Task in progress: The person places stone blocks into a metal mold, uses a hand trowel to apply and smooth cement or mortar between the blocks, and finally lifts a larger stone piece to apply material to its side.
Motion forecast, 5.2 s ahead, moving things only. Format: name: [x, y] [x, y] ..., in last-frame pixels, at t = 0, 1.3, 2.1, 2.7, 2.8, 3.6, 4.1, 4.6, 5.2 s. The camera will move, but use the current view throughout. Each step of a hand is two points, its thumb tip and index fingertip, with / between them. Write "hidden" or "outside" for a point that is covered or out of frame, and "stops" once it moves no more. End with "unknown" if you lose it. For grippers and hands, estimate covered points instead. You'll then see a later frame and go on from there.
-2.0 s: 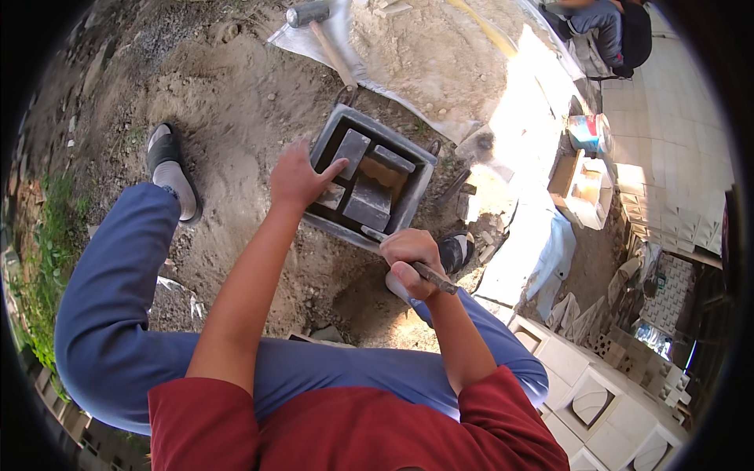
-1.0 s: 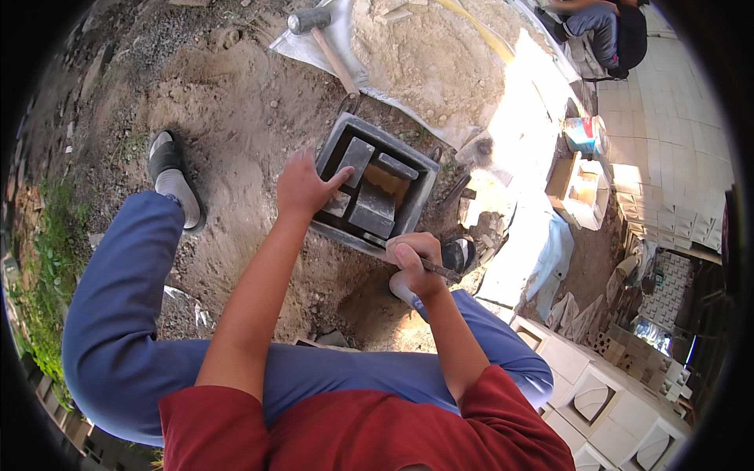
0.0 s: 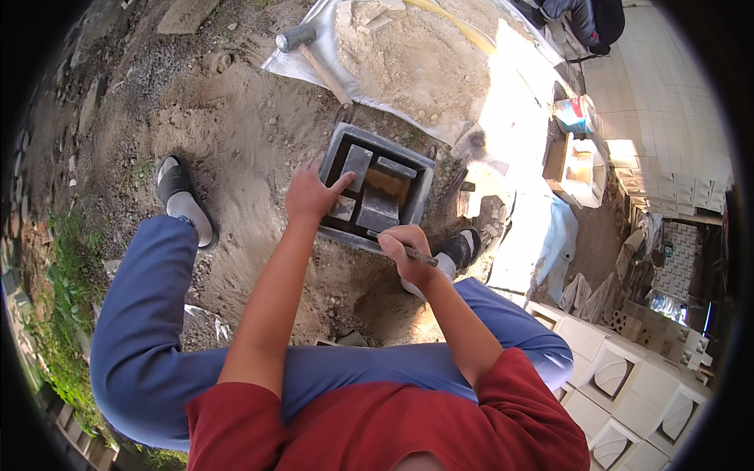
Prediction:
small metal hand trowel: [405, 250] [406, 205] [403, 194] [382, 204] [383, 196] [391, 200] [409, 179] [399, 152] [403, 133]
left hand: [354, 178]/[321, 165] [350, 188]/[319, 146] [344, 182]/[319, 147] [342, 183]/[317, 148] [342, 181]/[318, 146] [343, 181]/[319, 148] [338, 182]/[315, 149] stops
right hand: [382, 244]/[395, 256] [371, 180]/[368, 215] [371, 183]/[362, 199] [359, 186]/[349, 197] [357, 178]/[348, 197] [366, 182]/[366, 206] [384, 157]/[383, 185] [381, 132]/[381, 159] [384, 111]/[384, 142]

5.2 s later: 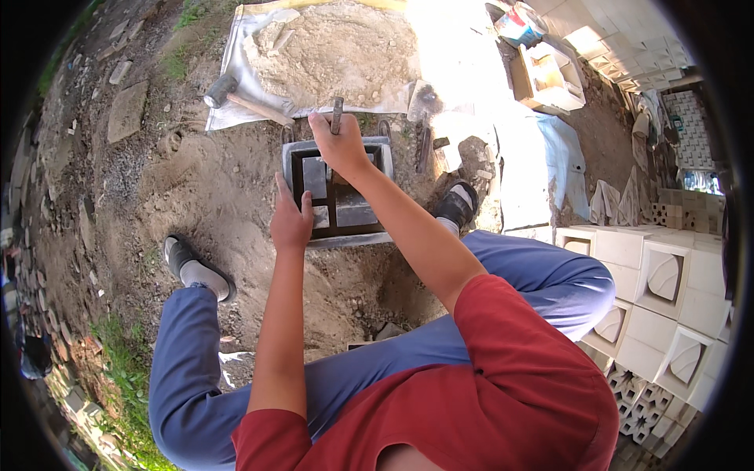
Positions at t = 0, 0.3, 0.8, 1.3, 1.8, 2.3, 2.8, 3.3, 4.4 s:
small metal hand trowel: [335, 127] [332, 128] [339, 138] [333, 147] [333, 162] [340, 168] [341, 169] [331, 181] [340, 178]
right hand: [308, 118]/[322, 144] [310, 117]/[322, 143] [309, 126]/[325, 152] [303, 137]/[326, 161] [305, 153]/[324, 175] [312, 158]/[327, 182] [313, 156]/[329, 181] [300, 173]/[315, 198] [308, 164]/[326, 185]

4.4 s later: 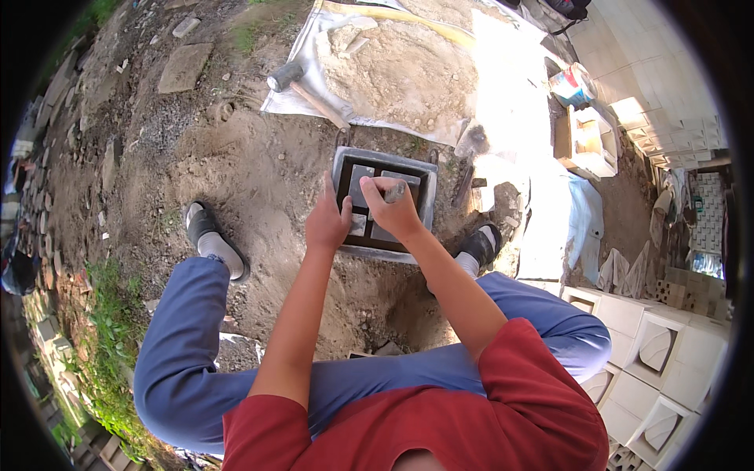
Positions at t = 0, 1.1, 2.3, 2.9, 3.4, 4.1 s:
small metal hand trowel: [390, 197] [413, 184] [383, 210] [381, 214] [381, 190] [354, 164]
left hand: [349, 202]/[325, 174] [308, 209]/[317, 222] [317, 214]/[327, 226] [317, 214]/[326, 225] stops
right hand: [364, 175]/[374, 199] [427, 192]/[407, 199] [352, 211]/[373, 218] [353, 213]/[369, 220] [378, 165]/[396, 194] [352, 128]/[356, 162]

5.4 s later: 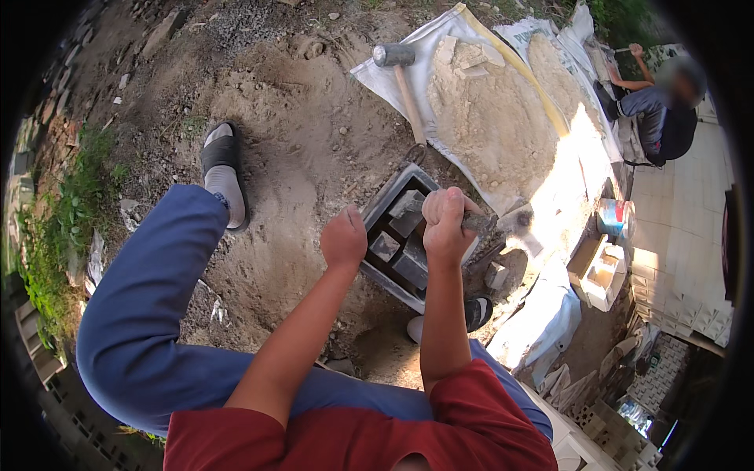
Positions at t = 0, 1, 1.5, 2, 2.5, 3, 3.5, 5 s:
small metal hand trowel: [441, 213] [422, 233] [414, 249] [413, 257] [409, 260] [404, 260] [399, 256] [417, 237]
left hand: [355, 207]/[355, 221] [328, 205]/[352, 211] [324, 206]/[356, 208] [322, 204]/[356, 206] [321, 205]/[357, 205] [317, 203]/[356, 206] [315, 202]/[354, 205] [321, 199]/[355, 204]
right hand: [439, 183]/[433, 213] [410, 202]/[409, 233] [396, 215]/[397, 244] [395, 230]/[395, 257] [391, 227]/[389, 256] [380, 227]/[381, 254] [387, 222]/[387, 255] [400, 205]/[397, 234]

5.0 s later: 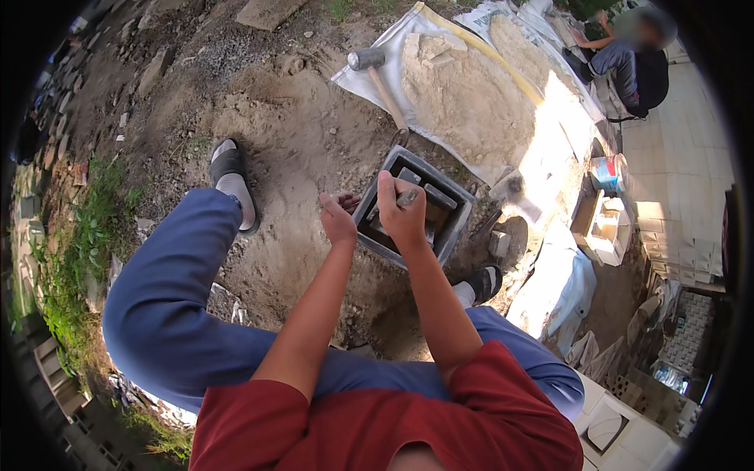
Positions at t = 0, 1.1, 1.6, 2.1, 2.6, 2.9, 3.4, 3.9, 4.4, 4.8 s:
small metal hand trowel: [403, 199] [458, 137] [444, 135] [447, 143] [459, 150] [466, 156] [468, 161] [458, 147] [446, 141] [447, 146]
left hand: [319, 193]/[351, 196] [403, 192]/[367, 174] [406, 193]/[368, 176] [405, 191]/[371, 178] [400, 191]/[371, 180] [400, 191]/[372, 182] [399, 188]/[371, 181] [399, 189]/[369, 185] [404, 192]/[372, 195] [402, 192]/[372, 196]
right hand: [382, 173]/[385, 200] [513, 124]/[478, 152] [476, 122]/[455, 151] [480, 133]/[456, 157] [484, 144]/[464, 164] [494, 151]/[471, 170] [490, 158]/[467, 173] [485, 141]/[459, 162] [467, 137]/[445, 155] [467, 143]/[446, 160]

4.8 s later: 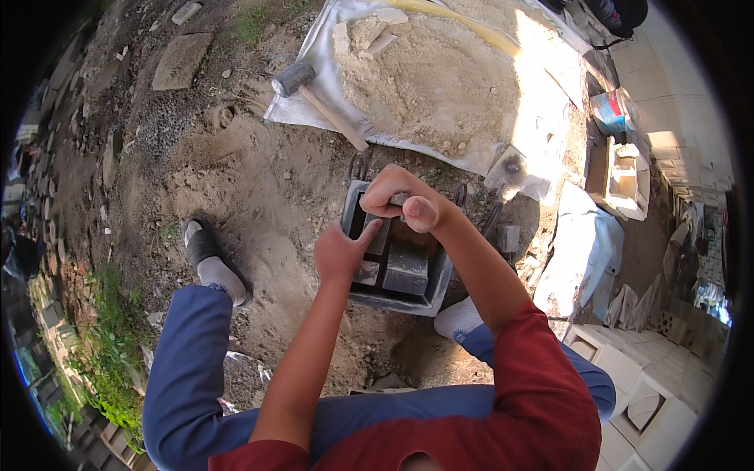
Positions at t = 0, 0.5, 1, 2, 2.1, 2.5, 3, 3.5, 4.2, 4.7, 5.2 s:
small metal hand trowel: [397, 199] [428, 203] [461, 207] [491, 228] [480, 223] [481, 214] [553, 269] [534, 261] [506, 244] [470, 237] [476, 234]
right hand: [416, 205]/[407, 203] [465, 209]/[442, 208] [500, 220]/[466, 218] [511, 237]/[485, 230] [505, 233]/[478, 228] [504, 223]/[477, 221] [619, 259]/[549, 263] [572, 257]/[520, 262] [550, 227]/[504, 245] [514, 216]/[479, 233] [529, 200]/[496, 226]

